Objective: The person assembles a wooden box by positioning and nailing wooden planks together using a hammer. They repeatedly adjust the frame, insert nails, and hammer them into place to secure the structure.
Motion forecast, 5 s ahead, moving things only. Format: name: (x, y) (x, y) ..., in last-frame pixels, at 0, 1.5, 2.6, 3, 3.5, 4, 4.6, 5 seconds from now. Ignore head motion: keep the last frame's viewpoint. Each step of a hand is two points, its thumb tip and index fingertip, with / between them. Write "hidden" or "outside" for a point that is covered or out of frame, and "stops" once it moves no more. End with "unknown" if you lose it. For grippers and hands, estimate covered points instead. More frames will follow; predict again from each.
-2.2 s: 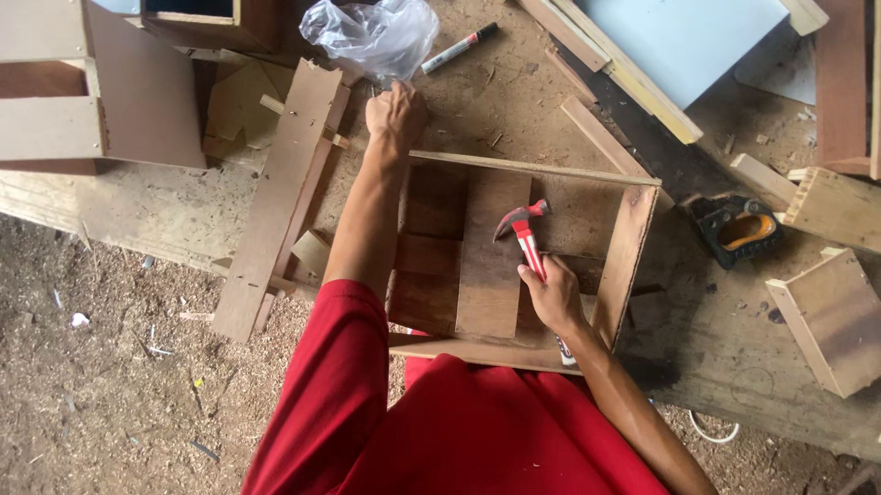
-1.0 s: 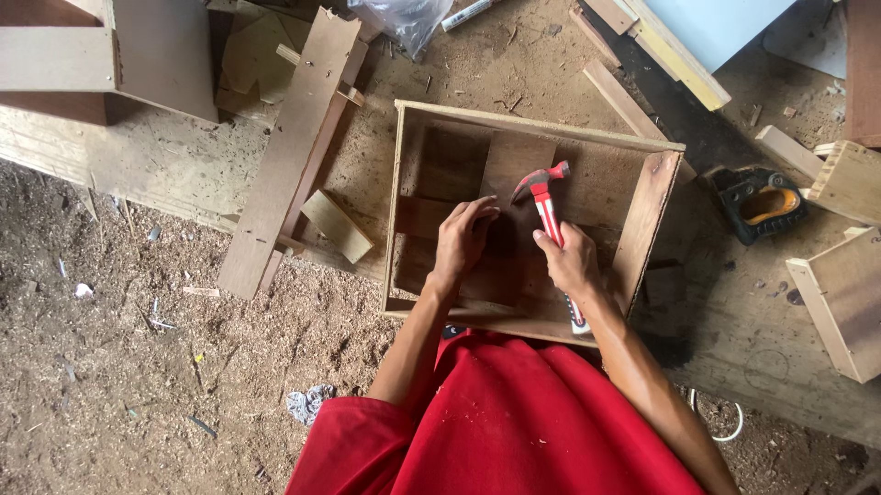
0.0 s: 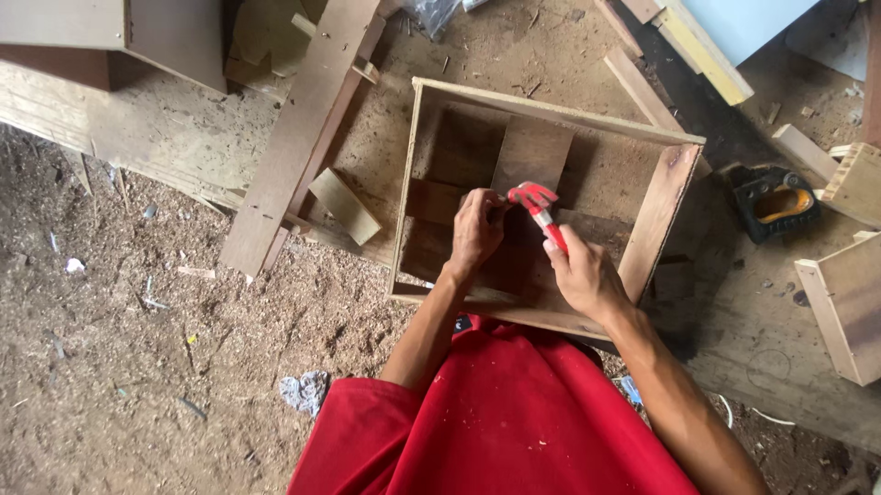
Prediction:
left hand: (502, 201)/(495, 196) (499, 200)/(491, 192) (511, 206)/(509, 187) (509, 206)/(509, 199) (512, 208)/(506, 197) (523, 209)/(497, 168) stops
right hand: (547, 240)/(555, 240) (539, 242)/(547, 239) (550, 232)/(556, 229) (546, 231)/(554, 238) (546, 247)/(554, 255) (544, 237)/(551, 235) (555, 222)/(549, 232) (557, 221)/(548, 243)

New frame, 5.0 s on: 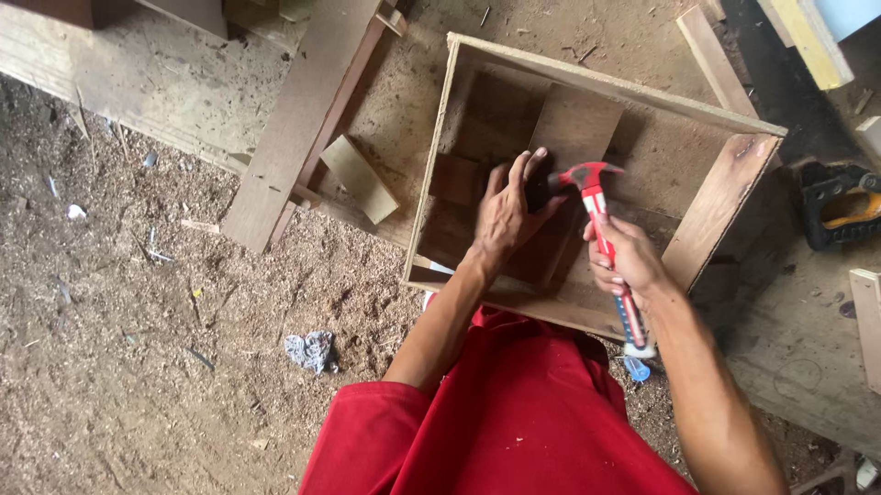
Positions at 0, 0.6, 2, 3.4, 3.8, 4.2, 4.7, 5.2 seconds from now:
red claw hammer: (604, 237) (599, 233) (586, 225) (593, 219) (584, 218) (589, 223) (583, 219) (582, 209)
right hand: (599, 212)/(585, 236) (585, 229)/(593, 217) (581, 227)/(586, 220) (582, 214)/(587, 218) (579, 218)/(586, 214) (577, 217)/(585, 205) (571, 218)/(579, 207) (572, 207)/(581, 210)

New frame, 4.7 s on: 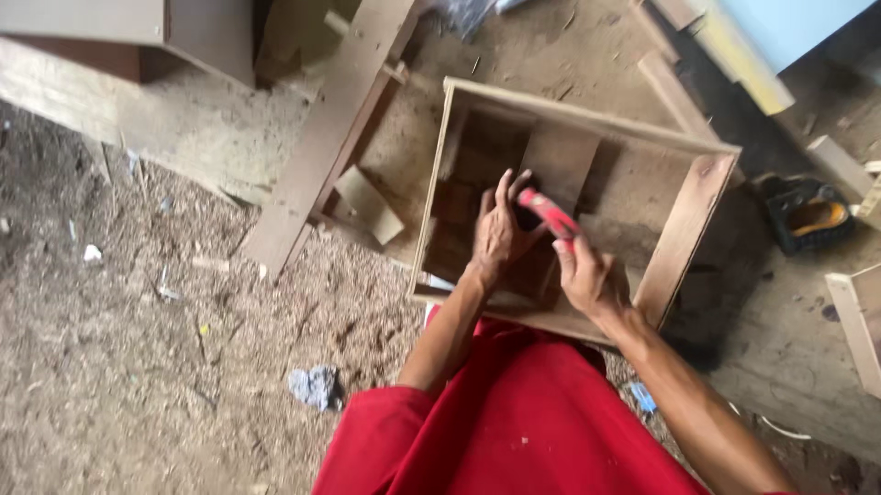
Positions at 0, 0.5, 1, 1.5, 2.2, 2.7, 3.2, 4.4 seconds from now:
red claw hammer: (569, 242) (566, 234) (644, 250) (605, 244) (630, 233) (592, 207) (611, 213) (701, 225)
open wooden box frame: (566, 216) (566, 216) (566, 216) (566, 216) (566, 216) (566, 216) (566, 216) (547, 223)
left hand: (544, 227)/(507, 170) (535, 221)/(507, 175) (513, 202)/(508, 175) (523, 201)/(509, 173) (529, 182)/(486, 155) (540, 185)/(503, 148) (515, 181)/(495, 148) (426, 203)/(411, 189)
right hand: (557, 241)/(564, 232) (557, 232)/(566, 235) (633, 242)/(635, 248) (599, 241)/(605, 255) (611, 226)/(612, 233) (569, 218)/(575, 187) (595, 224)/(595, 201) (662, 223)/(692, 211)

